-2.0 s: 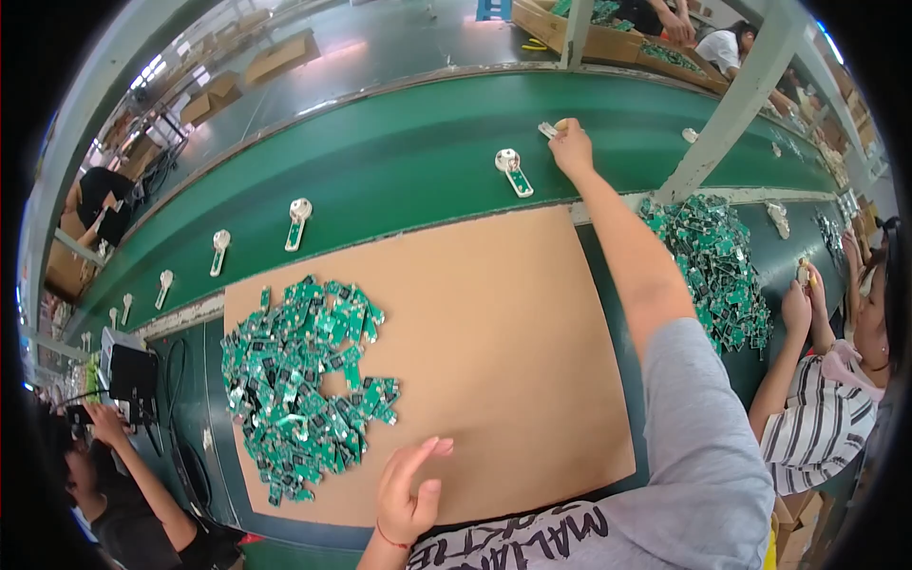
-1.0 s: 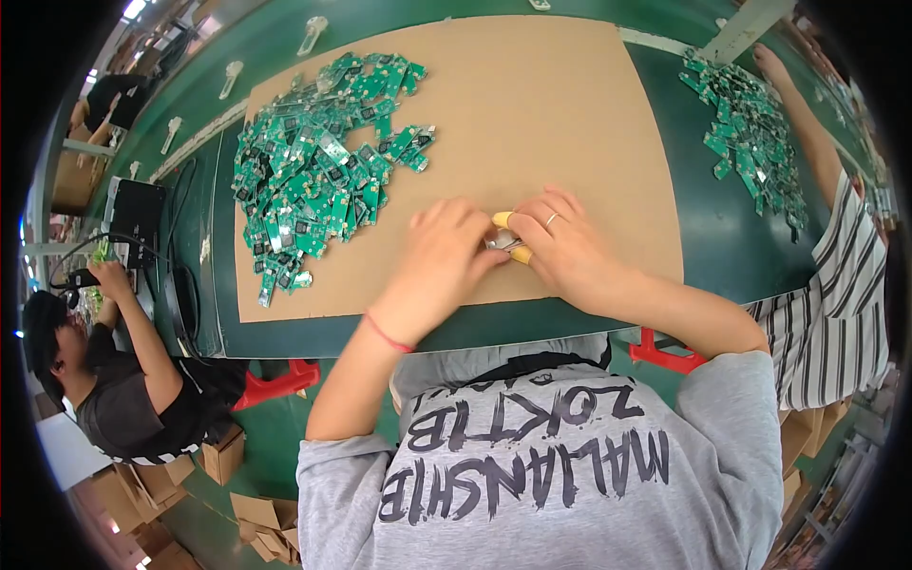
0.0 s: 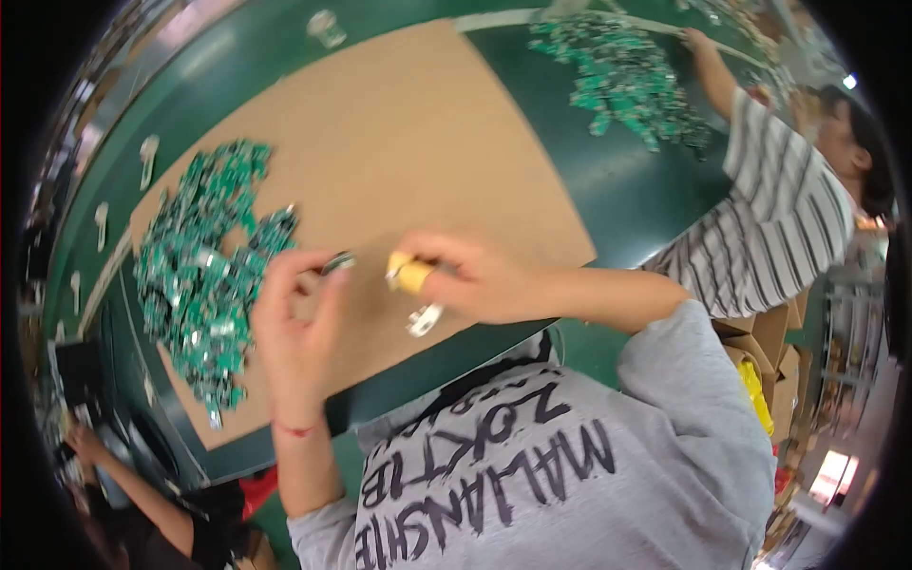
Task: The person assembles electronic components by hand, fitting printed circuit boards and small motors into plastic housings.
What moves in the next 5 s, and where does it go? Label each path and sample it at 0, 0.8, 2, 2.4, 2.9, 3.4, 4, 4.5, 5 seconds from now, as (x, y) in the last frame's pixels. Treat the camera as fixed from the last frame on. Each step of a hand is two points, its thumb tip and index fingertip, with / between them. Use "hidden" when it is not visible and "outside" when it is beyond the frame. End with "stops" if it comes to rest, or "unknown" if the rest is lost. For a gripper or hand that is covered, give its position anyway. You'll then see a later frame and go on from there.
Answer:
white plastic fan housing with motor: (428, 311) (426, 341) (416, 354) (404, 335) (393, 314) (384, 287) (361, 284) (358, 276) (335, 246)
small green circuit board: (331, 265) (337, 271) (371, 292) (363, 283) (372, 288) (379, 296) (388, 306) (385, 302) (360, 276)
left hand: (333, 277)/(323, 261) (327, 286)/(312, 263) (347, 314)/(341, 278) (347, 313)/(345, 274) (361, 298)/(319, 258) (342, 274)/(366, 249) (356, 286)/(308, 235) (334, 277)/(304, 233) (337, 235)/(273, 208)
right hand: (407, 287)/(400, 283) (402, 297)/(398, 301) (384, 299)/(380, 322) (375, 282)/(371, 306) (387, 273)/(377, 265) (394, 279)/(390, 267) (388, 285)/(370, 267) (391, 279)/(380, 263) (353, 265)/(352, 267)

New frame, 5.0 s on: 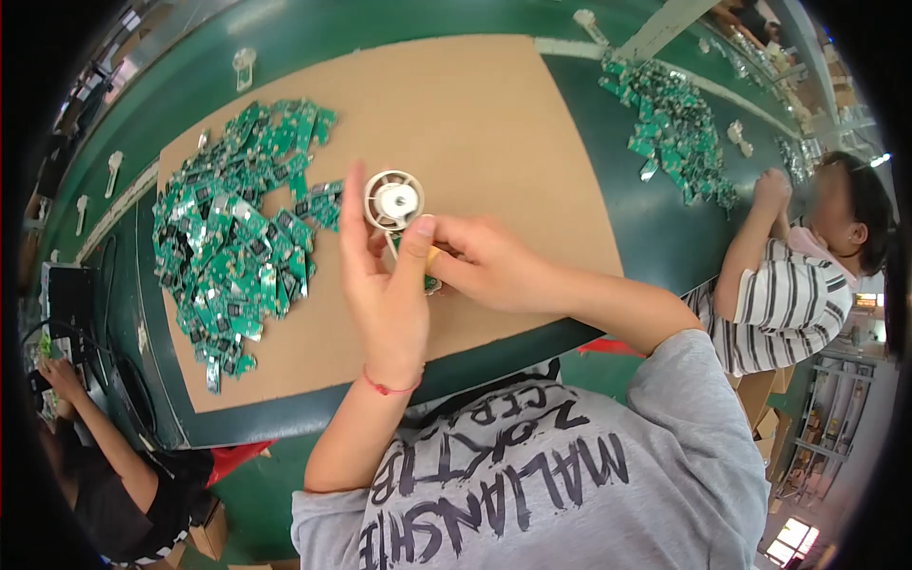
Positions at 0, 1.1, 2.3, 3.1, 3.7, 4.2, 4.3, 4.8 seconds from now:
white plastic fan housing with motor: (403, 228) (185, 97) stops
white plastic fan housing with motor: hidden (441, 28) (442, 299) (457, 322) (488, 352) (507, 362) (506, 359) (504, 371)
small green circuit board: (420, 264) (360, 29) hidden hidden hidden hidden hidden hidden
small green circuit board: hidden hidden hidden (362, 282) (427, 297) (441, 293) stops
left hand: (421, 218)/(353, 172) (412, 232)/(414, 205) (438, 311)/(429, 294) (370, 283)/(352, 268) (435, 298)/(433, 274) (427, 298)/(434, 275) (425, 297)/(434, 273) (418, 309)/(434, 285)
right hand: (420, 252)/(415, 253) (454, 40)/(454, 26) (472, 302)/(463, 292) (470, 313)/(462, 303) (471, 298)/(469, 296) (475, 281)/(451, 315) (476, 275)/(452, 312) (470, 297)/(457, 323)

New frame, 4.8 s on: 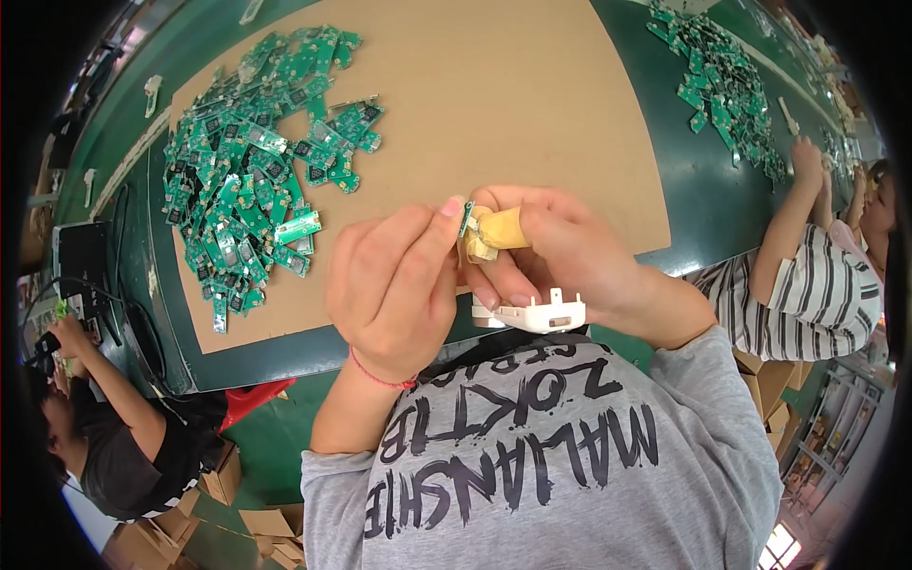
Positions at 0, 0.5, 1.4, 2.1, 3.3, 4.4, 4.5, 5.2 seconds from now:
white plastic fan housing with motor: (534, 313) (490, 263) (438, 206) (440, 193) outside (251, 3) stops
white plastic fan housing with motor: hidden hidden hidden hidden outside outside outside (465, 229)
small green circuit board: (466, 221) (464, 212) (493, 223) (466, 225) outside outside outside hidden
left hand: (437, 237)/(455, 205) (450, 221)/(407, 158) (441, 211)/(408, 135) (429, 186)/(401, 129) (455, 175)/(425, 116) (432, 189)/(442, 171) (435, 186)/(444, 162) (444, 240)/(437, 223)
right hand: (498, 222)/(481, 252) (485, 207)/(478, 180) (494, 200)/(476, 203) (477, 207)/(479, 176) outside/(459, 13) outside outside (489, 233)/(467, 209)

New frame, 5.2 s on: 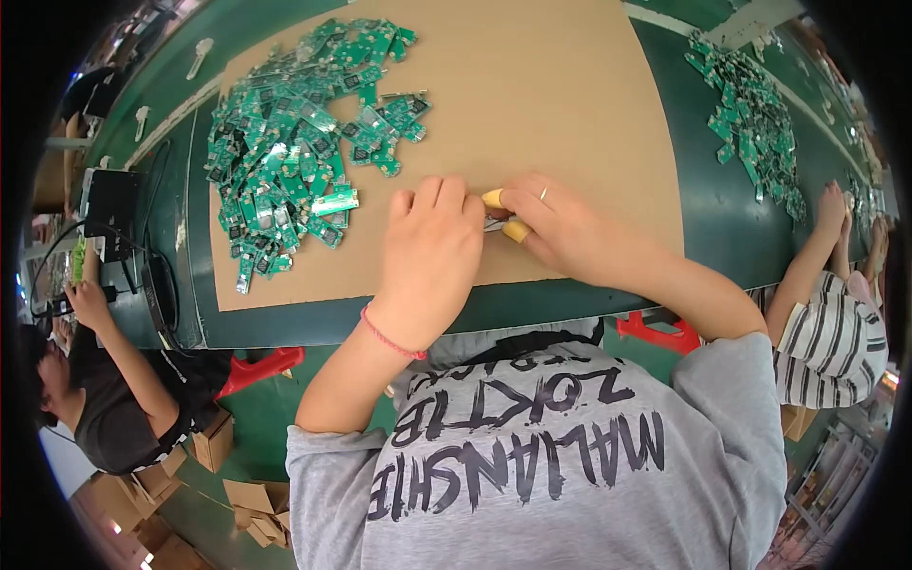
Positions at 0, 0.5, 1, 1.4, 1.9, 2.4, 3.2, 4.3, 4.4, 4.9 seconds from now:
white plastic fan housing with motor: (496, 222) (489, 232) (535, 262) (546, 257) (543, 255) (517, 242) (510, 240) (521, 213) (498, 227) (485, 199)
small green circuit board: hidden hidden hidden (370, 144) (464, 195) (476, 198) (474, 201) (493, 173) (482, 177) (546, 162)
left hand: (474, 234)/(469, 217) (451, 196)/(443, 186) (369, 169)/(381, 147) (377, 161)/(382, 104) (459, 214)/(454, 193) (478, 220)/(478, 195) (470, 226)/(473, 192) (490, 221)/(479, 196) (496, 228)/(512, 228) (475, 194)/(486, 165)
right hand: (517, 233)/(500, 206) (516, 238)/(509, 226) (530, 235)/(520, 220) (528, 227)/(513, 227) (526, 224)/(525, 218) (519, 216)/(527, 201) (513, 218)/(528, 200) (514, 188)/(513, 174) (514, 209)/(511, 190) (562, 193)/(543, 164)

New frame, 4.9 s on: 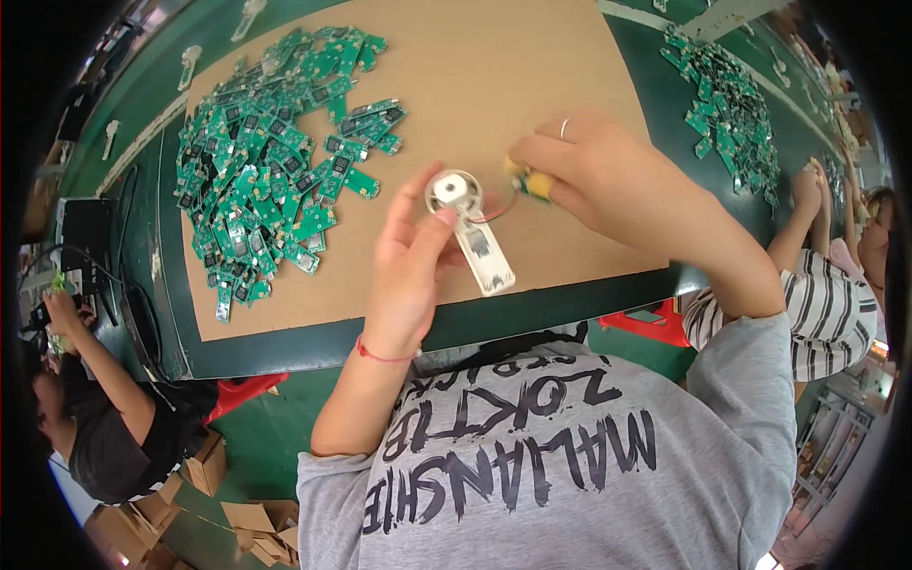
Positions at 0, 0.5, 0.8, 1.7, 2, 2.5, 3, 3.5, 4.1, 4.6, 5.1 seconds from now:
white plastic fan housing with motor: (469, 228) (460, 217) (456, 204) (472, 170) (444, 35) outside stops
white plastic fan housing with motor: hidden hidden hidden hidden outside outside outside (461, 203) (465, 239) (467, 241) (522, 278)
small green circuit board: (530, 185) (483, 247) (480, 235) (491, 210) (453, 64) outside outside outside outside hidden hidden
small green circuit board: hidden hidden hidden hidden hidden hidden hidden hidden (358, 99) (399, 237) (464, 229)
left hand: (453, 210)/(461, 178) (460, 218)/(413, 144) (458, 208)/(410, 139) (467, 191)/(411, 124) (426, 142)/(358, 103) (419, 184)/(438, 160) (135, 373)/(289, 497) outside (358, 107)/(361, 99) (400, 242)/(399, 221) (467, 233)/(468, 208)
right hand: (542, 205)/(522, 176) (500, 231)/(487, 203) (499, 226)/(487, 199) (474, 223)/(475, 220) (451, 72)/(457, 95) outside outside (496, 213)/(481, 204) (492, 245)/(481, 239) (489, 241)/(481, 230) (505, 235)/(497, 234)

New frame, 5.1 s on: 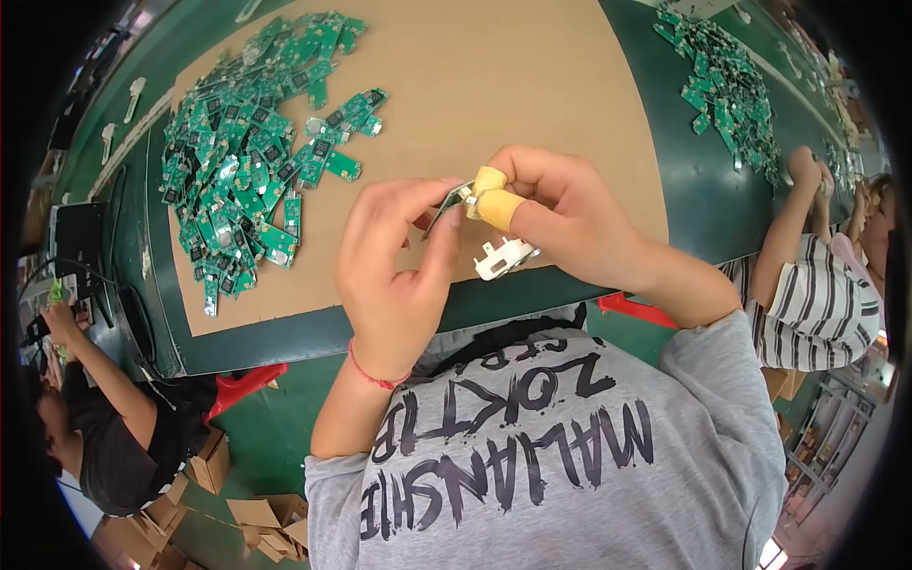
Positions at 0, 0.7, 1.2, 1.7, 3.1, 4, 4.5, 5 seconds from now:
white plastic fan housing with motor: (507, 258) (505, 289) (504, 299) (506, 305) (461, 241) (405, 201) (423, 195) (422, 186)
small green circuit board: (446, 208) (447, 215) (452, 226) (454, 227) (459, 191) (517, 228) (456, 226) (451, 216)
left hand: (450, 213)/(449, 185) (435, 223)/(434, 194) (431, 235)/(437, 210) (435, 237)/(441, 213) (423, 211)/(348, 147) (412, 191)/(377, 127) (430, 191)/(388, 125) (415, 186)/(383, 129)
right hand: (490, 213)/(481, 213) (487, 227)/(466, 239) (495, 233)/(475, 249) (482, 237)/(477, 254) (474, 190)/(470, 172) (518, 202)/(494, 187) (471, 210)/(455, 182) (461, 201)/(467, 164)

